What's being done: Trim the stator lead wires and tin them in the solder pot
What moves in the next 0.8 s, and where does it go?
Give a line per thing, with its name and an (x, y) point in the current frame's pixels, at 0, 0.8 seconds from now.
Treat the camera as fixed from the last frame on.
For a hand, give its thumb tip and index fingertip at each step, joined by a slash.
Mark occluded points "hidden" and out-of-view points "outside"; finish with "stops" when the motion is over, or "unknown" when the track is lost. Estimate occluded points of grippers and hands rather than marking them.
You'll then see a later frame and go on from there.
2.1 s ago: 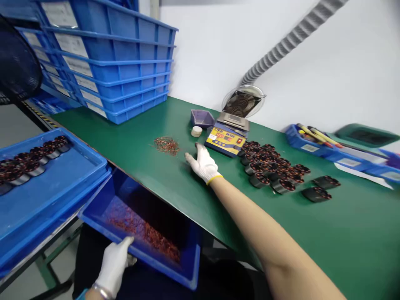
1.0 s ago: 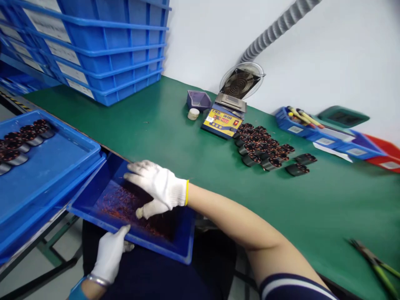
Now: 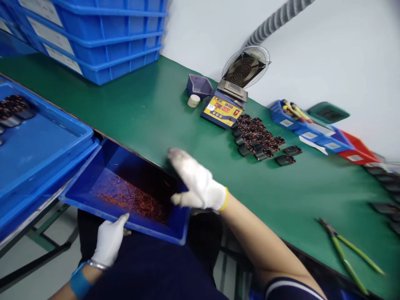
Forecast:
left hand: (128, 212)/(125, 222) (132, 209)/(130, 212)
right hand: (171, 198)/(168, 156) (148, 120)/(157, 103)

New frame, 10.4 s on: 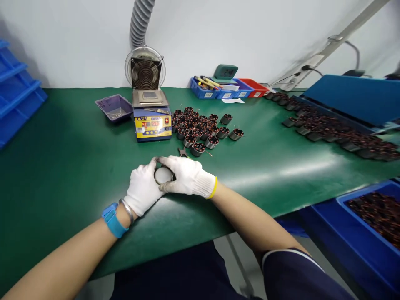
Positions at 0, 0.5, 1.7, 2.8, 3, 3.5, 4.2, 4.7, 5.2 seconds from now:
small round flux jar: (164, 178) (163, 177) (150, 153) (152, 143) stops
round off-white jar lid: (163, 174) (199, 185) hidden hidden hidden hidden hidden hidden hidden
copper-wound stator: (198, 149) (198, 149) (198, 149) (198, 149) (198, 149) (198, 149) (198, 149) (158, 179) (145, 180)
left hand: (167, 180)/(154, 159) (165, 183)/(155, 159) (156, 158)/(139, 137) (153, 152)/(144, 134) (151, 148)/(144, 136) (149, 145)/(142, 135) (150, 159)/(133, 143) (153, 161)/(164, 170) unknown
right hand: (160, 188)/(155, 160) (200, 196)/(193, 164) (158, 170)/(158, 146) (156, 167)/(156, 147) (156, 168)/(156, 150) (155, 168)/(155, 151) (202, 157)/(211, 140) (166, 188)/(162, 173) (159, 179)/(156, 179)

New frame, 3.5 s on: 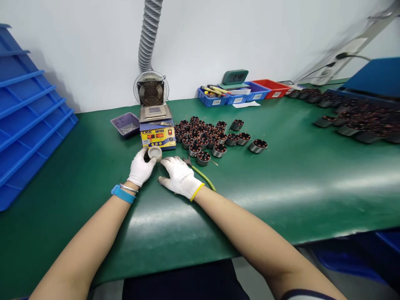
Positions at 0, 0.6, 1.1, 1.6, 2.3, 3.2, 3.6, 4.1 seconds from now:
copper-wound stator: (203, 158) (203, 158) (158, 189) (145, 190) (149, 194) (161, 196) (171, 187) (175, 164)
left hand: (155, 157)/(148, 147) (153, 170)/(140, 155) (151, 172)/(165, 181) unknown
right hand: (159, 178)/(160, 163) (206, 168)/(214, 150) (163, 198)/(159, 183) (155, 189)/(153, 189) (152, 183)/(151, 188) (168, 196)/(155, 181) (174, 190)/(164, 173) (170, 175)/(171, 155)

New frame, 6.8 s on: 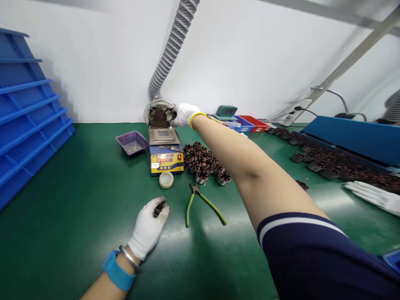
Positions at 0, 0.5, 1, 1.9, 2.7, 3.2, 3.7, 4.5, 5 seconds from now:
copper-wound stator: (171, 115) (171, 117) (172, 147) (174, 222) stops
thin metal scraper: hidden hidden hidden (169, 148) (176, 122) (174, 124) (174, 126) (171, 129) (175, 129)
left hand: (166, 206)/(165, 200) (161, 209)/(158, 206) (168, 212)/(159, 201) (168, 218)/(161, 198) (159, 198)/(157, 192) stops

